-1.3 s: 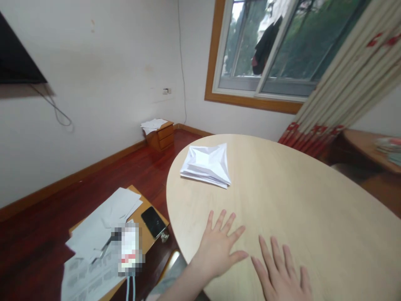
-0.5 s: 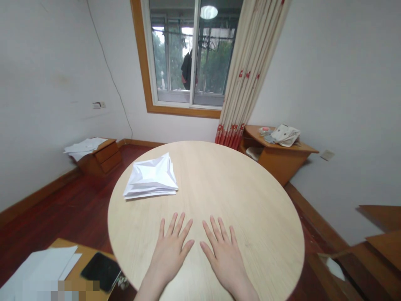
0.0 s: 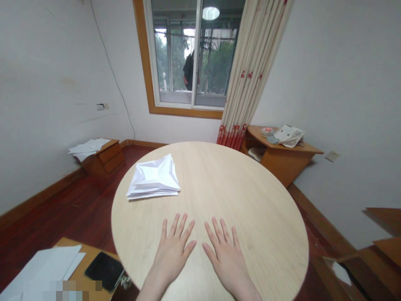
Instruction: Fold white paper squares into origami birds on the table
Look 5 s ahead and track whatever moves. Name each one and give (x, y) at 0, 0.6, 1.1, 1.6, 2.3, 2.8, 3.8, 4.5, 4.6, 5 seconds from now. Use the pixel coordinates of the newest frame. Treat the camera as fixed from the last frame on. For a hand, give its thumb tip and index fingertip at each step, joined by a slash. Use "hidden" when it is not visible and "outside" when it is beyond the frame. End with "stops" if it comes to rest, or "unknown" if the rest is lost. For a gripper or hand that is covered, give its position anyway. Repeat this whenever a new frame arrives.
white creased paper square: (154, 174) (154, 174) (157, 174) (157, 177) (158, 176) (196, 184) (208, 201) stops
left hand: (195, 241)/(196, 221) (187, 233)/(188, 215) (145, 173)/(145, 170) (143, 180)/(140, 177) (141, 172)/(142, 175) (179, 180)/(177, 173) (191, 205)/(201, 205) (198, 236)/(203, 205) (195, 236)/(203, 206) (185, 223)/(199, 209)
right hand: (202, 244)/(205, 223) (201, 239)/(204, 221) (182, 189)/(177, 187) (173, 178)/(174, 174) (176, 182)/(174, 185) (215, 191)/(216, 185) (228, 202)/(219, 196) (223, 216)/(217, 204) (221, 228)/(218, 205) (231, 237)/(220, 205)

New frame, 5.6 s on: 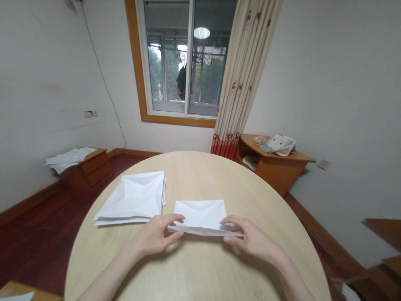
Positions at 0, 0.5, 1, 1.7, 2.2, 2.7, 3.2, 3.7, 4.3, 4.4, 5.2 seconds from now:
white creased paper square: (200, 220) (202, 227) (199, 228) (197, 228) (196, 228) (195, 228) (193, 227) (192, 226) (195, 226) stops
left hand: (181, 232)/(184, 221) (180, 223)/(179, 204) (180, 218)/(181, 202) (192, 236)/(194, 217) (193, 238)/(195, 219) (191, 239)/(196, 221) (177, 217)/(178, 204) (173, 209)/(174, 199) (191, 235)/(193, 215) (191, 236)/(193, 215) (195, 243)/(194, 209)
right hand: (227, 238)/(221, 227) (225, 228)/(224, 212) (218, 220)/(218, 201) (204, 231)/(195, 216) (200, 236)/(196, 217) (200, 239)/(197, 217) (200, 238)/(198, 217) (199, 237)/(197, 217) (199, 238)/(197, 217) (201, 238)/(198, 216) (202, 243)/(204, 208)

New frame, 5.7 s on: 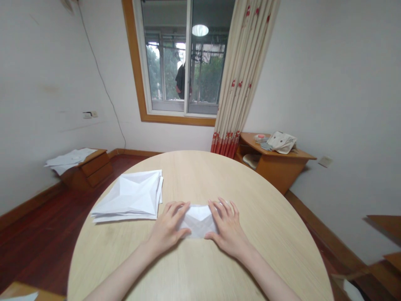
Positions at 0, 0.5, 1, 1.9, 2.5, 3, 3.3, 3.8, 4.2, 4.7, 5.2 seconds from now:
white creased paper square: (199, 222) (199, 220) (197, 219) (201, 227) (199, 225) (199, 223) (200, 221) (199, 221) (201, 226) (203, 230) (196, 231)
left hand: (190, 226)/(191, 202) (187, 222)/(193, 205) (172, 224)/(184, 200) (198, 257)/(200, 229) (187, 264)/(197, 233) (180, 247)/(194, 235) (184, 236)/(187, 235) (183, 225)/(184, 227) (180, 221)/(186, 216) (183, 222)/(187, 211) (184, 227)/(187, 215)
right hand: (205, 230)/(207, 202) (206, 228)/(203, 204) (212, 229)/(206, 220) (213, 237)/(205, 229) (206, 258)/(203, 225) (217, 269)/(201, 232) (227, 253)/(207, 234) (221, 236)/(213, 225) (221, 229)/(215, 215) (221, 217)/(217, 206) (209, 229)/(203, 214)

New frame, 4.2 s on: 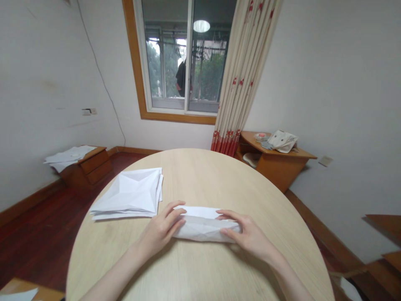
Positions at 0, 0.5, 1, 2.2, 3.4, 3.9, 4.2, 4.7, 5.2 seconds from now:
white creased paper square: (202, 225) (204, 229) (196, 230) (197, 227) (201, 227) (197, 228) (197, 226) (195, 220) (196, 216)
left hand: (180, 219)/(186, 214) (183, 221)/(187, 210) (184, 225)/(187, 214) (195, 241)/(195, 216) (179, 244)/(186, 212) (183, 246)/(190, 209) (184, 240)/(191, 205) (178, 215)/(184, 200) (182, 225)/(186, 203)
right hand: (222, 228)/(215, 214) (221, 216)/(218, 204) (209, 228)/(203, 213) (199, 238)/(197, 217) (224, 243)/(218, 209) (208, 245)/(207, 208) (207, 241)/(206, 207) (207, 228)/(207, 199) (216, 222)/(204, 211)

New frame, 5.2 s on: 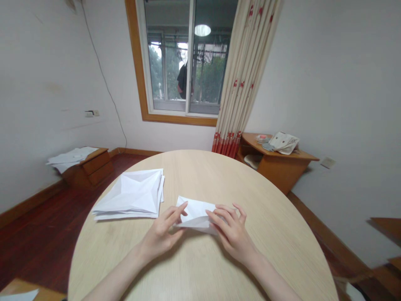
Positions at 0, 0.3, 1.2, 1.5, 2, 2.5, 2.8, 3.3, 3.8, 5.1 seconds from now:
white creased paper square: (198, 217) (200, 218) (203, 222) (202, 226) (203, 224) (202, 219) (203, 219) (202, 218) (200, 221) (199, 222)
left hand: (184, 225)/(188, 203) (182, 247)/(194, 211) (187, 247)/(198, 227) (187, 239)/(197, 231) (191, 245)/(197, 229) (190, 238)/(193, 215) (188, 229)/(191, 206) (187, 221)/(189, 201) (194, 228)/(196, 213) (195, 231)/(197, 215)
right hand: (217, 222)/(206, 211) (221, 226)/(209, 226) (228, 231)/(223, 235) (226, 233)/(216, 231) (221, 241)/(211, 242) (221, 226)/(224, 236) (219, 223)/(220, 227) (217, 220)/(214, 202) (211, 224)/(204, 213) (201, 235)/(199, 215)

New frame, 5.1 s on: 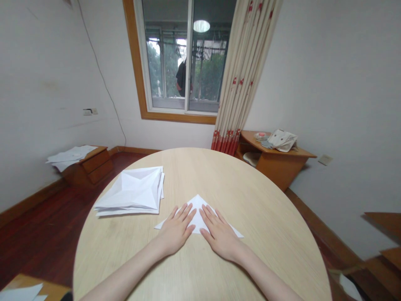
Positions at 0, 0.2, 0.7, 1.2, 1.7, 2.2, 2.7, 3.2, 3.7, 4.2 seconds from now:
white creased paper square: (198, 217) (198, 218) (200, 218) (199, 218) (200, 214) (202, 210) (201, 210) (200, 220) (198, 233) (199, 235)
left hand: (194, 226)/(197, 211) (194, 226)/(197, 211) (192, 229)/(196, 212) (191, 229)/(190, 206) (192, 226)/(191, 201) (190, 219)/(188, 193) (187, 214)/(182, 190) (178, 205)/(187, 202) (191, 219)/(196, 218) (201, 248)/(199, 237)
right hand: (200, 230)/(198, 210) (202, 230)/(201, 211) (211, 225)/(209, 207) (209, 226)/(212, 206) (212, 223)/(211, 204) (220, 210)/(214, 204) (224, 208)/(216, 211) (218, 210)/(213, 217) (208, 227)/(200, 221) (207, 234)/(197, 221)

